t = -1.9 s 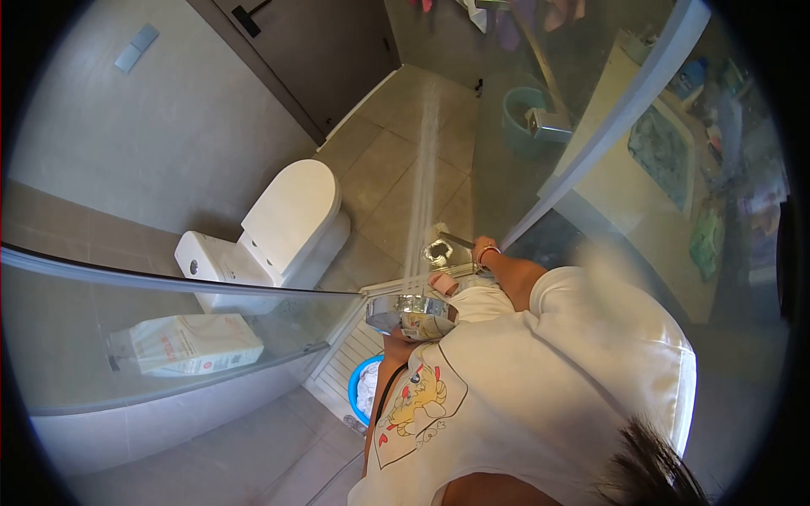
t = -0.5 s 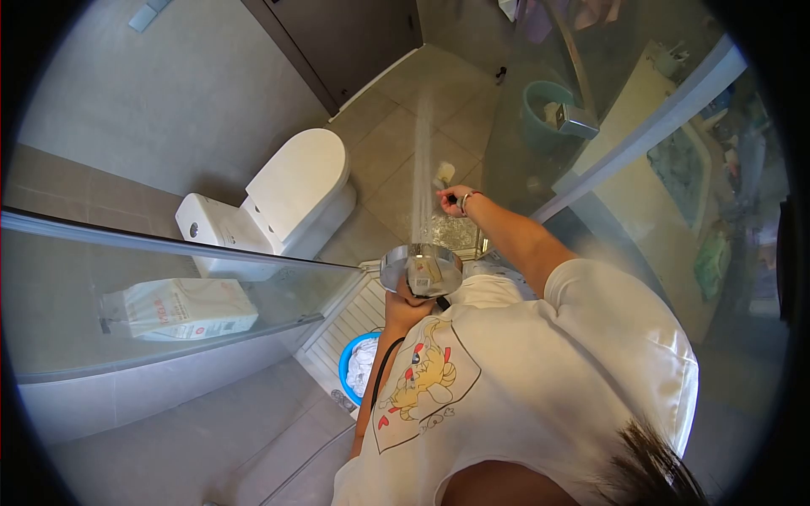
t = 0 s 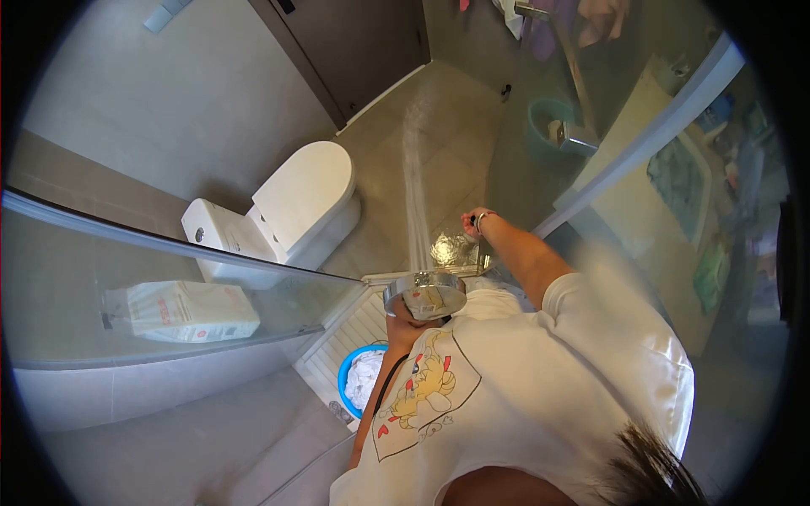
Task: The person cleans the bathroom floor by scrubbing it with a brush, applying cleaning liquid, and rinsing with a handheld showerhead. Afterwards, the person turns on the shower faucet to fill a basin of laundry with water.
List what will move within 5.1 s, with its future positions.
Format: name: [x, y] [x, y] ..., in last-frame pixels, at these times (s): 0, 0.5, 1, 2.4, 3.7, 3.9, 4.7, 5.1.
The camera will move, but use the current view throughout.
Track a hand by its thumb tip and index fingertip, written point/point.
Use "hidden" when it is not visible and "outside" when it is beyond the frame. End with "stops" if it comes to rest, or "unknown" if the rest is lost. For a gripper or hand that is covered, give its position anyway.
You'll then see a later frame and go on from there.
chrome handheld showerhead: [424, 299] [430, 307] [425, 320] [379, 278] [426, 311] [427, 313] [414, 294] [412, 301]
long-handled scrub brush: [473, 221] [476, 221] [473, 219] [469, 222] [446, 197] [450, 202] [436, 162] [437, 97]
left hand: [438, 313]/[420, 294] [448, 331]/[437, 305] [430, 334]/[415, 314] [406, 303]/[402, 311] [439, 325]/[429, 308] [439, 324]/[427, 306] [431, 314]/[410, 293] [429, 321]/[408, 301]
right hand: [466, 214]/[464, 215] [469, 217]/[465, 217] [469, 218]/[466, 220] [467, 221]/[465, 222] [443, 190]/[440, 192] [449, 196]/[448, 198] [445, 205]/[440, 207] [430, 188]/[431, 176]

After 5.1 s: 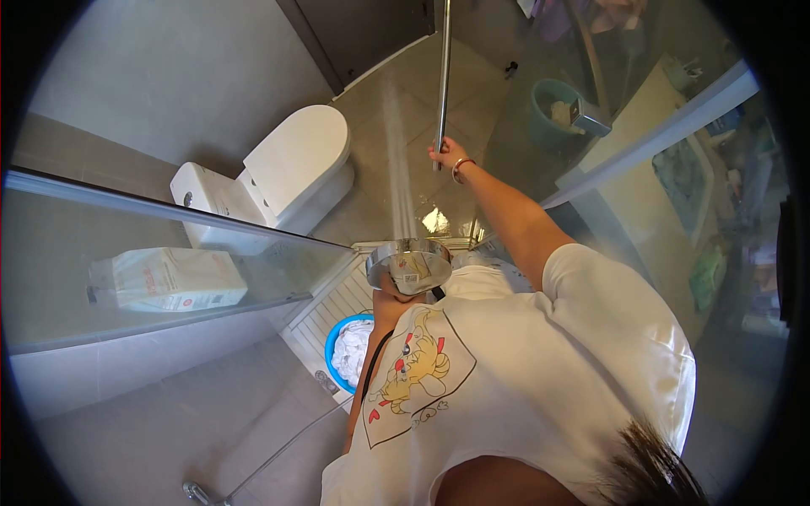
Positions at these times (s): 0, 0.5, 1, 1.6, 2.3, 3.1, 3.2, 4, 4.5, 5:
chrome handheld showerhead: [408, 269] [399, 278] [392, 304] [362, 316] [359, 215] [343, 132] [349, 125] [389, 70] [392, 64] [387, 62]
long-handled scrub brush: [444, 63] [429, 50] [437, 144] [446, 200] [444, 193] [411, 126] [412, 117] [468, 75] [424, 80] [432, 79]
left hand: [425, 292]/[403, 270] [419, 297]/[396, 278] [415, 323]/[383, 305] [392, 335]/[389, 331] [377, 239]/[373, 231] [351, 150]/[348, 162] [354, 142]/[350, 153] [397, 72]/[392, 70] [398, 64]/[392, 64] [399, 62]/[392, 62]
right hand: [430, 154]/[432, 143] [431, 144]/[434, 134] [453, 181]/[455, 187] [450, 207]/[454, 215] [455, 195]/[455, 201] [427, 134]/[428, 143] [424, 125]/[422, 132] [469, 85]/[473, 90] [449, 90]/[450, 91] [443, 93]/[448, 94]

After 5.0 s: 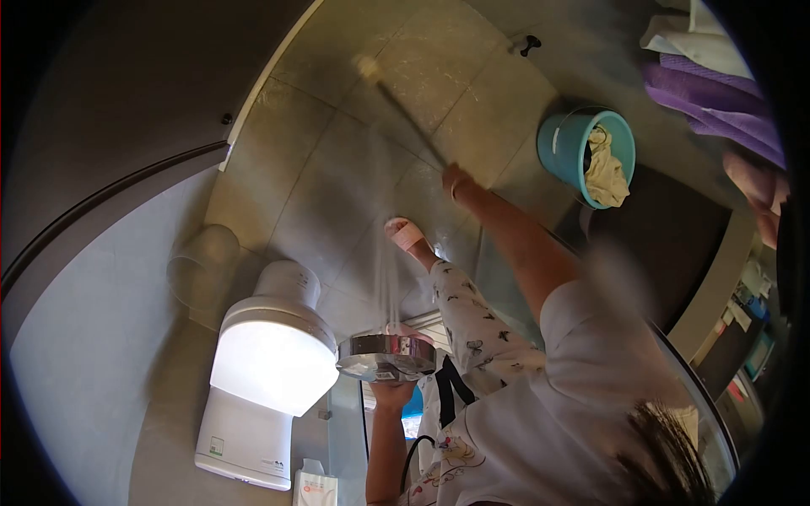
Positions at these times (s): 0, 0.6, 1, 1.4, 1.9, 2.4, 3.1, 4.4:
chrome handheld showerhead: [386, 359] [395, 360] [393, 377] [383, 401] [382, 409] [365, 417] [412, 397] [434, 328]
long-handled scrub brush: [410, 120] [427, 108] [392, 144] [425, 211] [271, 219] [351, 283] [487, 210] [500, 160]
left hand: [421, 370]/[392, 345] [420, 365]/[397, 345] [420, 378]/[396, 364] [401, 401]/[380, 391] [382, 411]/[379, 398] [390, 416]/[365, 408] [435, 412]/[416, 391] [467, 340]/[438, 317]
right hand: [442, 172]/[450, 166] [465, 173]/[465, 169] [431, 197]/[443, 195] [477, 253]/[480, 242] [318, 235]/[322, 228] [404, 269]/[398, 258] [498, 251]/[497, 237] [521, 211]/[520, 197]

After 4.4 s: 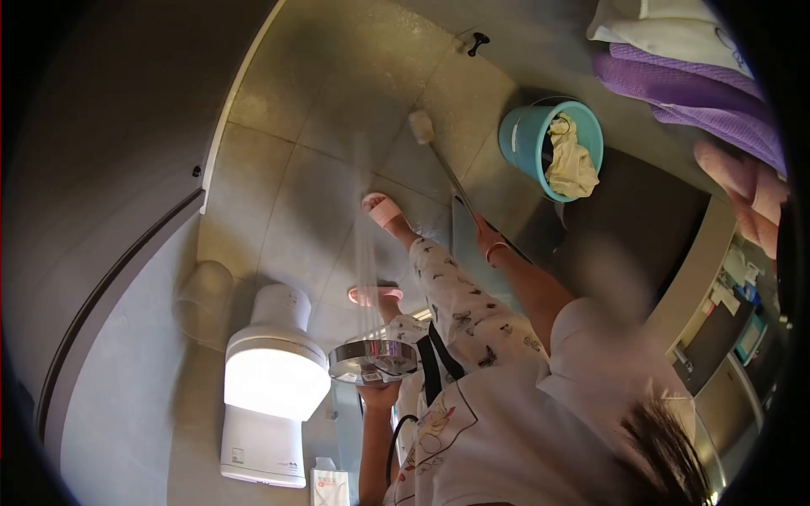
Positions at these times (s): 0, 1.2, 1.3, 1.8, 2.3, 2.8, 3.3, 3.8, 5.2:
chrome handheld showerhead: [373, 363] [371, 396] [369, 397] [359, 418] [361, 398] [386, 402] [387, 396] [386, 386] [233, 421]
long-handled scrub brush: [451, 176] [326, 28] [309, 47] [275, 278] [315, 185] [339, 317] [327, 230] [344, 302] [211, 376]
left hand: [402, 370]/[376, 353] [378, 377]/[359, 372] [378, 377]/[358, 373] [373, 396]/[351, 392] [381, 401]/[370, 399] [407, 405]/[409, 410] [402, 403]/[405, 403] [402, 397]/[402, 394] [249, 430]/[254, 427]
right hand: [476, 224]/[475, 208] [345, 63]/[351, 60] [332, 85]/[336, 80] [307, 270]/[312, 264] [371, 198]/[376, 191] [380, 311]/[383, 304] [369, 244]/[379, 236] [379, 309]/[389, 297] [207, 368]/[209, 362]

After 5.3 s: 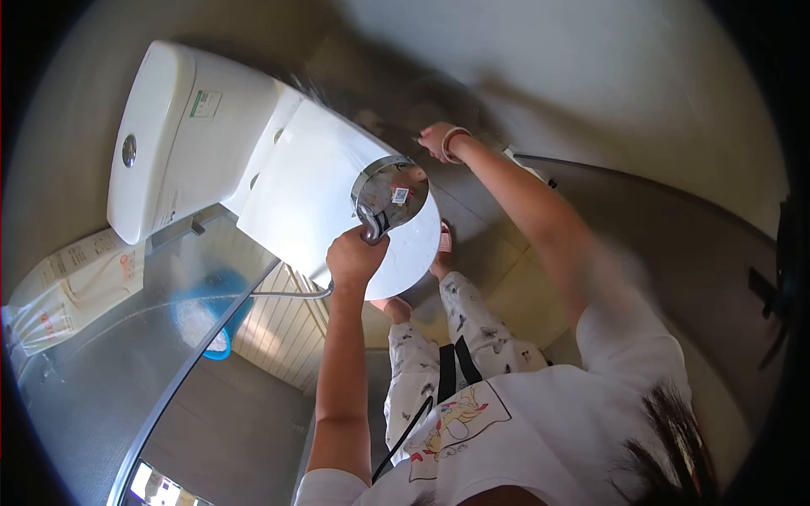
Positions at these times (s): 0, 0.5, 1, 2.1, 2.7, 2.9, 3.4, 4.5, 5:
chrome handheld showerhead: [387, 200] [378, 231] [347, 149] [306, 248] [477, 446] [475, 501] [412, 488] [439, 411] [383, 443]
long-handled scrub brush: [402, 137] [382, 115] [333, 35] outside stops
left hand: [385, 239]/[372, 238] [369, 272]/[350, 277] [340, 186]/[329, 194] [323, 305]/[312, 314] outside unknown
right hand: [422, 143]/[419, 136] [412, 127]/[409, 115] [347, 22]/[346, 23] [294, 217]/[272, 204] [423, 457]/[422, 456] [437, 480]/[436, 480] [424, 471]/[425, 468] [396, 418]/[394, 413] [421, 440]/[415, 439]

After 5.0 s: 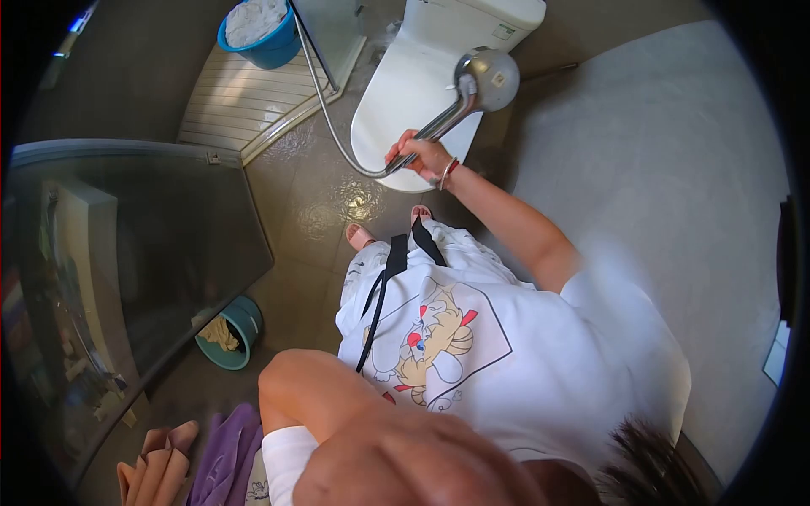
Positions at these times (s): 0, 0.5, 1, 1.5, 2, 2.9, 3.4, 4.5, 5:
chrome handheld showerhead: [470, 96] [344, 106] [245, 137] [195, 94] outside outside outside outside outside
right hand: [404, 151]/[402, 146] [382, 170]/[386, 166] [278, 167]/[295, 153] [221, 117]/[242, 107] [230, 1]/[244, 5] outside outside outside outside

